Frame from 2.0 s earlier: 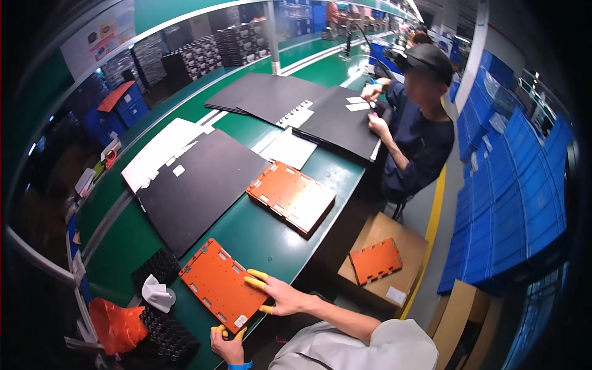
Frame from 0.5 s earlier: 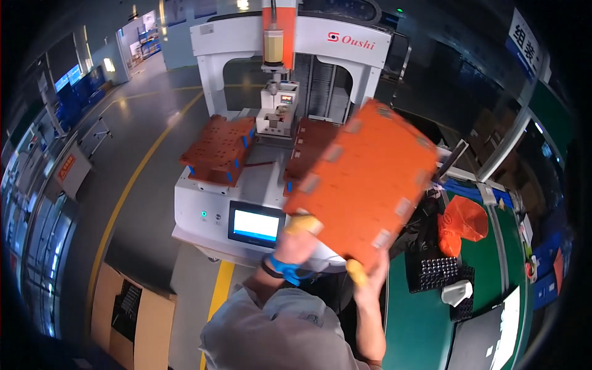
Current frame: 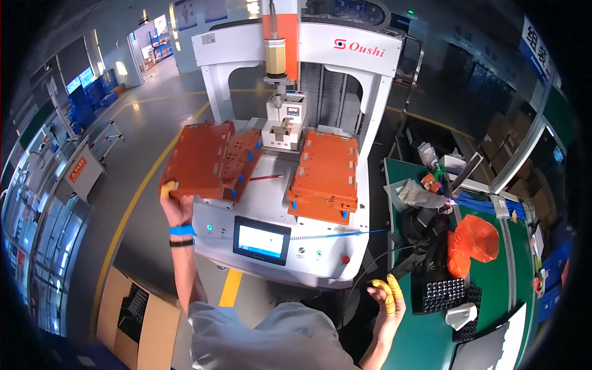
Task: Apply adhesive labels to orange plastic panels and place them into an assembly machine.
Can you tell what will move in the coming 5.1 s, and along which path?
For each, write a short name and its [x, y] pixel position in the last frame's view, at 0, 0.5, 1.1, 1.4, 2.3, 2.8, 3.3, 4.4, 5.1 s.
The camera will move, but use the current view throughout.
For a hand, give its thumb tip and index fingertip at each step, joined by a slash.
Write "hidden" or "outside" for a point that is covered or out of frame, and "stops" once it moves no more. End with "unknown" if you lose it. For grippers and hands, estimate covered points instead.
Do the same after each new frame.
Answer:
orange hinged fixture panel: [198, 160] [220, 151] [222, 149] [222, 150] [226, 149] [226, 149] hidden hidden hidden
orange hinged fixture panel: [327, 168] [327, 168] [327, 168] [327, 168] [325, 167] [326, 165] hidden outside outside
left hand: [168, 183]/[174, 172] [191, 162]/[195, 163] [195, 162]/[199, 159] [200, 165]/[203, 161] [224, 232]/[209, 227] [226, 228]/[216, 224] [347, 222]/[362, 212] [392, 352]/[402, 354] outside
right hand: [386, 293]/[387, 276] [376, 300]/[377, 289] [380, 306]/[378, 296] [389, 308]/[388, 300] [328, 201]/[331, 180] [328, 195]/[327, 186] [287, 191]/[290, 181] outside outside

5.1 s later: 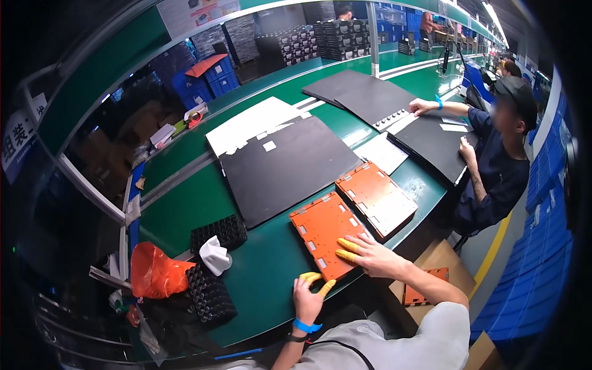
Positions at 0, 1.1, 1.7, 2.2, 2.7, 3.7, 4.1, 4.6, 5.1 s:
orange hinged fixture panel: [426, 286] [420, 292] [432, 286] [455, 266] [304, 281] [280, 280] [277, 273] stops
stack of small white plates: [269, 145] [269, 145] [269, 145] [269, 145] [269, 145] [269, 145] [266, 146] [258, 208] [250, 302]
left hand: [333, 282]/[321, 276] [334, 279]/[303, 240] [350, 272]/[310, 239] [347, 302]/[323, 267] [294, 323]/[283, 308] [288, 326]/[265, 317] [291, 327]/[268, 319] [283, 324]/[252, 311] [233, 291]/[242, 282]
right hand: [363, 263]/[339, 251] [424, 299]/[421, 302] [439, 288]/[439, 291] [473, 275]/[469, 265] [327, 269]/[325, 260] [295, 280]/[312, 269] [263, 154]/[268, 152] [264, 147]/[265, 142] [276, 277]/[268, 273]

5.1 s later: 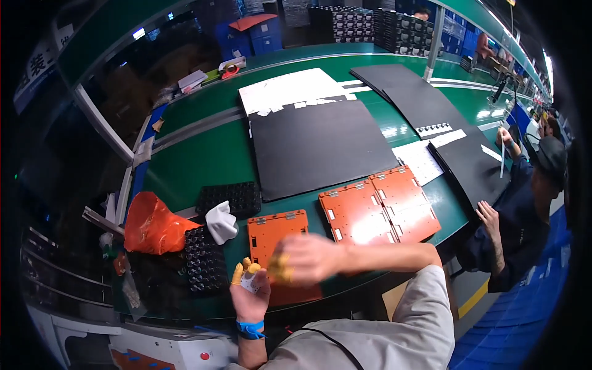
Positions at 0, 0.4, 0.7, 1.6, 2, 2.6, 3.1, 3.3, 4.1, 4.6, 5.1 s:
large black foam sheet: [317, 146] [317, 146] [318, 147] [324, 140] [336, 141] [411, 282] [426, 345] [414, 355] [420, 331] [415, 316] [399, 325]
stack of small white plates: [249, 282] [256, 278] [254, 279] [251, 278] [249, 277] [249, 272] [253, 275] [255, 276] [255, 276] [258, 277] [284, 266]
left hand: [234, 266]/[245, 259] [248, 264]/[259, 259] [244, 267]/[256, 260] [238, 264]/[249, 257] [236, 262]/[248, 254] [242, 255]/[253, 247] [241, 258]/[254, 252] [244, 258]/[256, 253] [243, 259]/[256, 252] [247, 261]/[261, 257] [283, 248]/[300, 245]
right hand: [287, 266]/[279, 260] [372, 140]/[387, 135] [376, 145]/[387, 145] [392, 123]/[387, 124] [414, 142]/[412, 142] [449, 330]/[450, 322] [385, 368]/[383, 367] [390, 353]/[389, 351] [382, 338]/[381, 333] [369, 314]/[364, 315] [300, 242]/[302, 242]

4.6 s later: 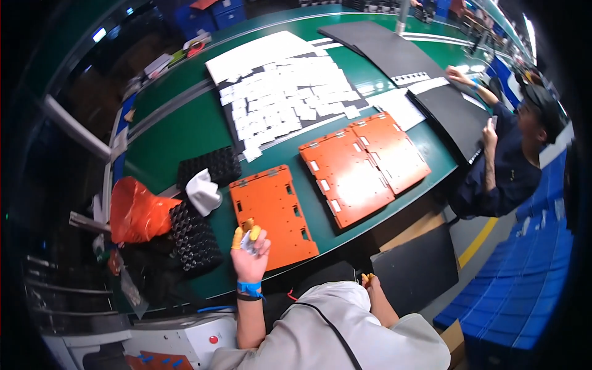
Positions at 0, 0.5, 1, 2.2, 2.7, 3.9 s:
large black foam sheet: [416, 268] [399, 274] stops
stack of small white plates: [249, 243] [274, 228] [258, 212] [275, 182] [270, 184] [269, 185]
left hand: [235, 229]/[249, 221] [269, 208]/[286, 202] [248, 194]/[262, 188] [265, 165]/[286, 162] [258, 169]/[272, 165] [261, 168]/[270, 168]
right hand: [370, 271]/[365, 273] [286, 197]/[287, 198] [258, 153]/[259, 152] [347, 109]/[353, 109] [297, 117]/[300, 119] [293, 116]/[293, 114]

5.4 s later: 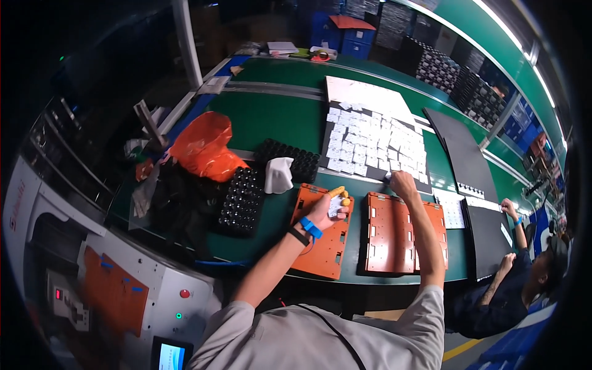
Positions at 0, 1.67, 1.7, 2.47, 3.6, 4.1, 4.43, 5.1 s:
orange hinged fixture panel: [321, 233] [317, 230] [318, 230] [327, 235] [328, 219] stops
stack of small white plates: [336, 206] [254, 269] [257, 270] [285, 276] [264, 279] [272, 265] [275, 261] [269, 272]
small round black lens: hidden hidden hidden hidden hidden [283, 223] [292, 254] [292, 262]
left hand: [342, 187]/[344, 196] [256, 265]/[265, 254] [260, 265]/[267, 255] [296, 274]/[295, 258] [263, 274]/[276, 262] [264, 259]/[278, 255] [271, 268]/[282, 243] [292, 277]/[281, 247]
right hand: [392, 178]/[393, 178] [301, 269]/[303, 241] [302, 270]/[303, 243] [345, 180]/[362, 179] [248, 196]/[262, 192] [283, 234]/[290, 220] [296, 264]/[297, 252] [298, 267]/[294, 253]

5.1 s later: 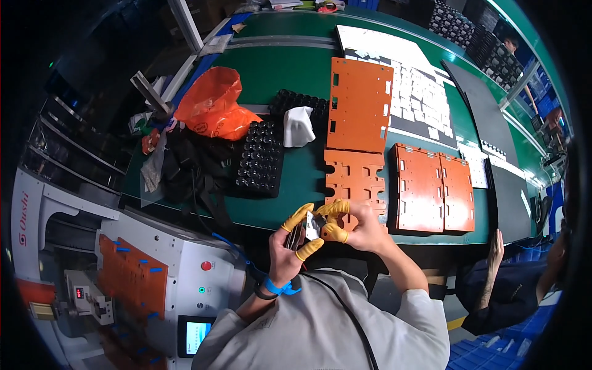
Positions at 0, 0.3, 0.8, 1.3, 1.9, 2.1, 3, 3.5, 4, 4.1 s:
stack of small white plates: [296, 236] [295, 237] [296, 236] [299, 233] [302, 234] [308, 239] [316, 239] [311, 242] [284, 241] [281, 244]
single small white plate: [311, 227] [310, 226] [312, 225] [314, 223] [317, 225] [320, 227] [376, 173] stops
left hand: [321, 240]/[307, 206] [322, 238]/[304, 207] [322, 237]/[306, 208] [321, 235]/[310, 207] [324, 237]/[318, 211] [307, 234]/[321, 216] [314, 223]/[335, 220] [309, 226]/[328, 221] [275, 223]/[295, 218] [272, 226]/[295, 226]
right hand: [327, 229]/[322, 212] [325, 229]/[322, 212] [325, 230]/[322, 214] [329, 230]/[335, 222] [330, 233]/[336, 224] [327, 241]/[327, 220] [380, 173]/[382, 177] [382, 167]/[394, 167] [273, 147]/[280, 143] [270, 144]/[280, 141]

